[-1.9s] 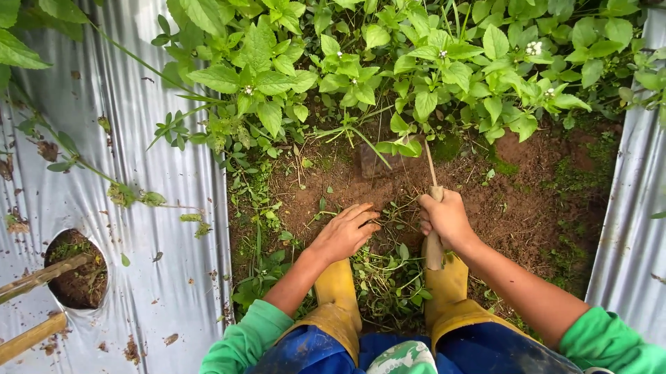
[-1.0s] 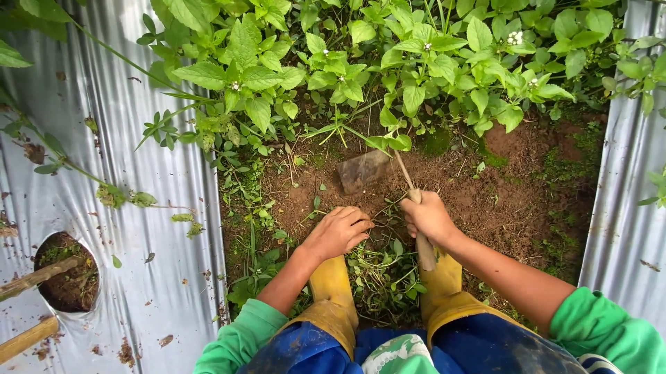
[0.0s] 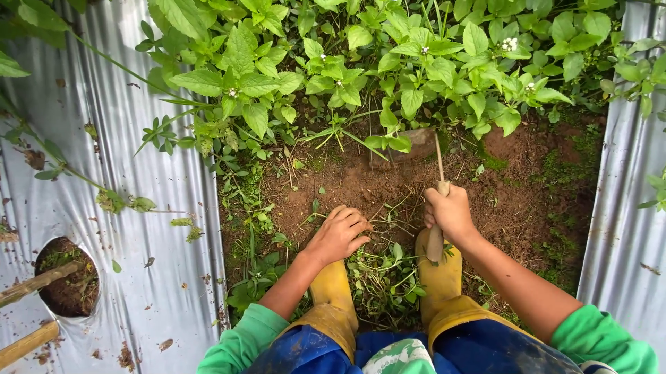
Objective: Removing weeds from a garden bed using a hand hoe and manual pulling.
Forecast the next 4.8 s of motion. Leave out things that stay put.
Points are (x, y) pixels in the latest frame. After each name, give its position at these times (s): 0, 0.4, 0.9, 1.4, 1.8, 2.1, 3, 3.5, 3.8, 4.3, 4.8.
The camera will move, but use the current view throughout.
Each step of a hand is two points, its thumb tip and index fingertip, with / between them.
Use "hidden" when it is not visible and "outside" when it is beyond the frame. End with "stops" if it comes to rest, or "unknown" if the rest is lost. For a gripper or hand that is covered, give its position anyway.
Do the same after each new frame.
hand hoe with wooden handle: (440, 172) (459, 183) (456, 175) (426, 175) (439, 163) (422, 213) (378, 202) (368, 225) (374, 205) (311, 155) (301, 175)
left hand: (371, 239)/(366, 227) (376, 257)/(377, 244) (352, 229)/(350, 211) (341, 231)/(340, 209) (344, 228)/(341, 209) (343, 230)/(342, 210) (343, 259)/(345, 251) (323, 256)/(323, 242) (315, 266)/(318, 237) (274, 235)/(271, 224) (238, 207)/(231, 191)
right hand: (426, 196)/(431, 205) (446, 206)/(450, 214) (440, 196)/(444, 205) (415, 199)/(419, 206) (421, 187)/(424, 195) (422, 237)/(426, 244) (381, 220)/(385, 225) (378, 245)/(383, 251) (378, 228)/(382, 234) (325, 176)/(332, 183) (282, 194)/(289, 202)

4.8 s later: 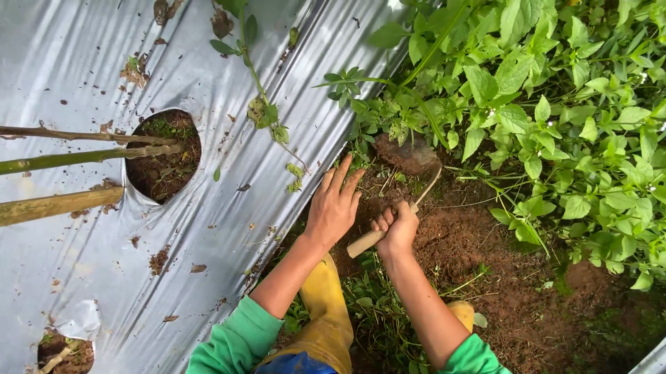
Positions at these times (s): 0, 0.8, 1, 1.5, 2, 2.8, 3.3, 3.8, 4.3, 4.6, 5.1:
hand hoe with wooden handle: (423, 195) (443, 179) (469, 169) (439, 182) (402, 177) (375, 195) (381, 191) (409, 173) (443, 184) stops
left hand: (356, 188)/(359, 171) (352, 200)/(365, 190) (348, 214)/(354, 212) (357, 254)/(357, 248) (361, 258)/(362, 252) (359, 253)/(361, 245) (359, 246)/(360, 238) (368, 269)/(370, 262) (340, 209)/(351, 196) (346, 199)/(346, 191) (341, 194)/(336, 198)
right hand: (390, 199)/(394, 210) (417, 188)/(423, 200) (434, 178)/(435, 192) (416, 203)/(423, 212) (400, 204)/(407, 210) (390, 200)/(402, 200) (398, 203)/(404, 204) (406, 203)/(415, 211) (431, 204)/(435, 215) stops

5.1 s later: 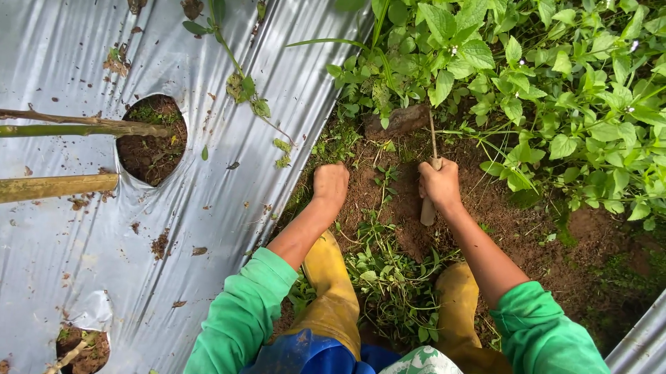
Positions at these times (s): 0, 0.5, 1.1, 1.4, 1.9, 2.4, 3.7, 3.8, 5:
hand hoe with wooden handle: (434, 152) (434, 151) (434, 152) (435, 153) (435, 151) (435, 151) (436, 150) (436, 149) (388, 146)
left hand: (335, 177)/(331, 182) (353, 205)/(352, 204) (332, 195)/(334, 189) (333, 195)/(332, 197) (340, 190)/(338, 194) (322, 180)/(337, 182) (321, 139)/(338, 144) (322, 140)/(337, 148) (364, 188)/(364, 196)
right hand: (423, 169)/(425, 179) (423, 169)/(426, 178) (422, 170)/(425, 180) (422, 170)/(426, 180) (422, 169)/(426, 179) (422, 170)/(425, 179) (424, 169)/(426, 178) (424, 169)/(427, 178) (410, 143)/(421, 142)

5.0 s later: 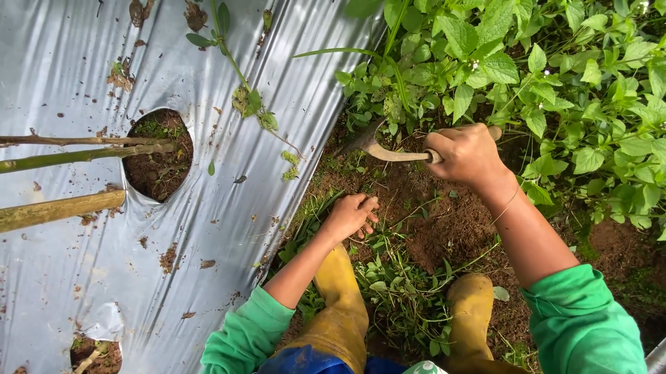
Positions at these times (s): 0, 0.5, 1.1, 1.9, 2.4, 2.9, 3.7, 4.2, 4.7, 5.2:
hand hoe with wooden handle: (402, 156) (399, 143) (388, 149) (385, 171) (414, 152) (451, 156) (467, 165) (465, 162) (469, 184) (462, 177)
left hand: (376, 200)/(376, 207) (375, 204)/(374, 210) (371, 203)/(373, 210) (371, 204)/(372, 210) (370, 203)/(370, 207) (378, 206)/(375, 205) (377, 204)/(373, 202) (368, 185)/(358, 168) (362, 160)/(360, 164) (361, 173)/(359, 183)
right hand: (425, 154)/(436, 152) (426, 138)/(438, 131) (409, 146)/(422, 139) (408, 171)/(422, 169) (435, 162)/(442, 164) (436, 179)/(437, 186) (431, 176)/(435, 183) (430, 172)/(433, 183) (440, 195)/(448, 207) (436, 187)/(442, 199)

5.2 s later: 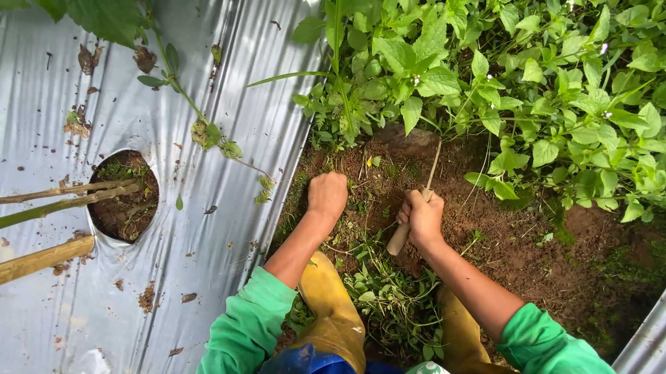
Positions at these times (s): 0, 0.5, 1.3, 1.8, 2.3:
hand hoe with wooden handle: (430, 180) (396, 187) (422, 199) (465, 233) (559, 267)
left hand: (335, 187)/(335, 196) (334, 226)/(325, 229) (345, 221)/(340, 228) (386, 254)/(383, 234) (416, 299)/(430, 274)
right hand: (407, 192)/(414, 203) (384, 204)/(389, 213) (400, 219)/(405, 228) (451, 256)/(460, 266) (530, 283)/(538, 291)

